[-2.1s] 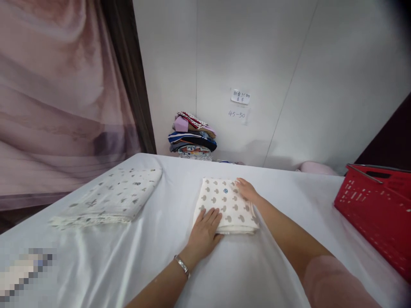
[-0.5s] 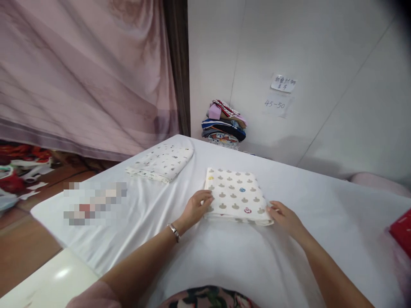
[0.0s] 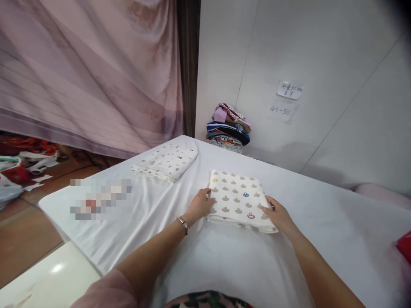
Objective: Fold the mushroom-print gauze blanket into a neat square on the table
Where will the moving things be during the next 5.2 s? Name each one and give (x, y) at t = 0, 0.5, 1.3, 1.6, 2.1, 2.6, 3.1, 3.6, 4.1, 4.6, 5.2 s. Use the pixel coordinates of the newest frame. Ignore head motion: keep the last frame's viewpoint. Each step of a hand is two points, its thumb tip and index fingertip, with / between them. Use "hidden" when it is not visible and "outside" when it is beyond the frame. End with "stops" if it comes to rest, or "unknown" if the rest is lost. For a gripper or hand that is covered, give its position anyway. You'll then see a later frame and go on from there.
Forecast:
folded mushroom-print gauze blanket: (239, 199) (238, 197) (238, 197) (239, 199) (253, 202) (258, 206) stops
left hand: (212, 199)/(212, 191) (222, 201)/(220, 190) (219, 201)/(220, 190) (220, 200)/(220, 191) (229, 214)/(232, 202) (227, 200)/(228, 193) (236, 183)/(226, 182) (231, 182)/(228, 185) unknown
right hand: (264, 208)/(264, 198) (225, 179)/(226, 168) (218, 185)/(217, 178) (252, 187)/(255, 181) (269, 192)/(278, 185) (276, 197)/(279, 194) unknown

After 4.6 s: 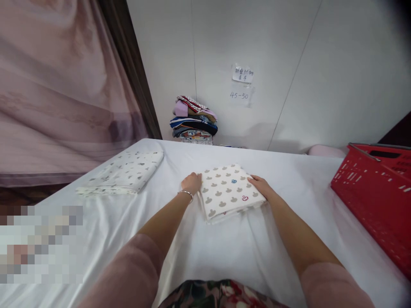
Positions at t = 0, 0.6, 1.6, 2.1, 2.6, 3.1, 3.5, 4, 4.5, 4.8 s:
folded mushroom-print gauze blanket: (229, 190) (229, 189) (228, 189) (228, 190) (231, 191) (230, 190) (229, 189) (229, 190) (239, 190) (228, 206)
right hand: (248, 179)/(247, 177) (248, 179)/(248, 178) (247, 180)/(247, 178) (247, 181)/(248, 178) (252, 184)/(251, 178) (257, 191)/(255, 183) (260, 184)/(258, 176) (261, 191)/(257, 179) (285, 177)/(268, 181) (279, 169)/(265, 177)

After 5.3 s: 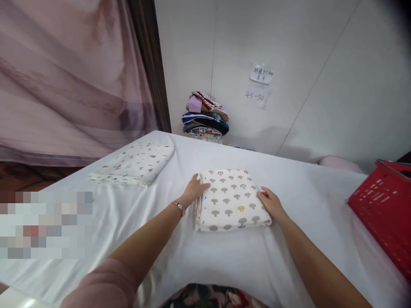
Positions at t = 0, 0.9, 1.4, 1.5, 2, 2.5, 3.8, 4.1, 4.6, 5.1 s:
left hand: (209, 184)/(198, 174) (205, 191)/(199, 194) (202, 193)/(198, 196) (205, 188)/(199, 192) (203, 182)/(200, 188) (202, 175)/(201, 182) (202, 195)/(196, 203) (203, 199)/(195, 209) (202, 205)/(194, 214) (201, 206)/(195, 215)
right hand: (258, 192)/(260, 186) (253, 199)/(255, 192) (254, 199)/(255, 193) (254, 199)/(255, 193) (254, 199)/(255, 193) (254, 199)/(255, 193) (255, 199)/(255, 193) (255, 199)/(255, 193) (255, 198)/(256, 193) (215, 175)/(215, 170)

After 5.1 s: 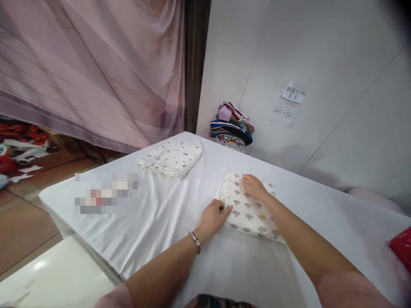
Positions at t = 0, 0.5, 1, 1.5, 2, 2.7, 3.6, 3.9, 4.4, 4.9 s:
left hand: (230, 207)/(223, 214) (228, 207)/(223, 216) (228, 208)/(224, 216) (228, 208)/(225, 216) (227, 209)/(224, 217) (225, 210)/(222, 215) (226, 208)/(222, 214) (224, 210)/(222, 212) (224, 208)/(224, 208) (232, 191)/(228, 196)
right hand: (242, 181)/(241, 177) (229, 175)/(232, 179) (225, 178)/(229, 179) (230, 175)/(228, 175) (227, 175)/(227, 173) (222, 182)/(224, 177) (227, 203)/(227, 193) (233, 213)/(230, 203) (233, 223)/(229, 210) (235, 224)/(229, 211)

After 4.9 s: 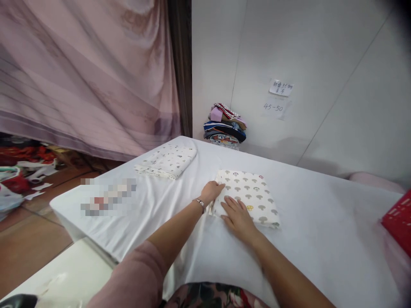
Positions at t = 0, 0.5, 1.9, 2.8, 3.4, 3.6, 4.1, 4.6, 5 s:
left hand: (223, 185)/(220, 190) (220, 183)/(218, 186) (234, 186)/(230, 177) unknown
right hand: (225, 214)/(220, 204) (256, 199)/(255, 193) (254, 198)/(253, 194) (238, 180)/(241, 173) (261, 197)/(264, 190) (265, 204)/(270, 195) (275, 195)/(274, 187) (237, 216)/(236, 200) (231, 227)/(227, 208)

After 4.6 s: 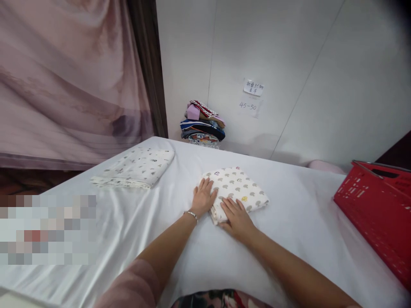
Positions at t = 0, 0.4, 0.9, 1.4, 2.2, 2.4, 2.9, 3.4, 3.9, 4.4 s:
left hand: (216, 191)/(213, 182) (216, 191)/(213, 182) (211, 208)/(216, 201) (210, 209)/(218, 206) (202, 187)/(210, 182) (202, 185)/(208, 180) (201, 184)/(208, 179) (208, 176)/(206, 171) (204, 184)/(202, 181) (208, 200)/(209, 186)
right hand: (222, 219)/(221, 203) (218, 233)/(212, 213) (220, 234)/(213, 215) (220, 235)/(212, 218) (216, 222)/(211, 213) (216, 222)/(210, 211) (214, 227)/(209, 214) (248, 203)/(250, 192) (250, 191)/(252, 185) (244, 196)/(244, 187)

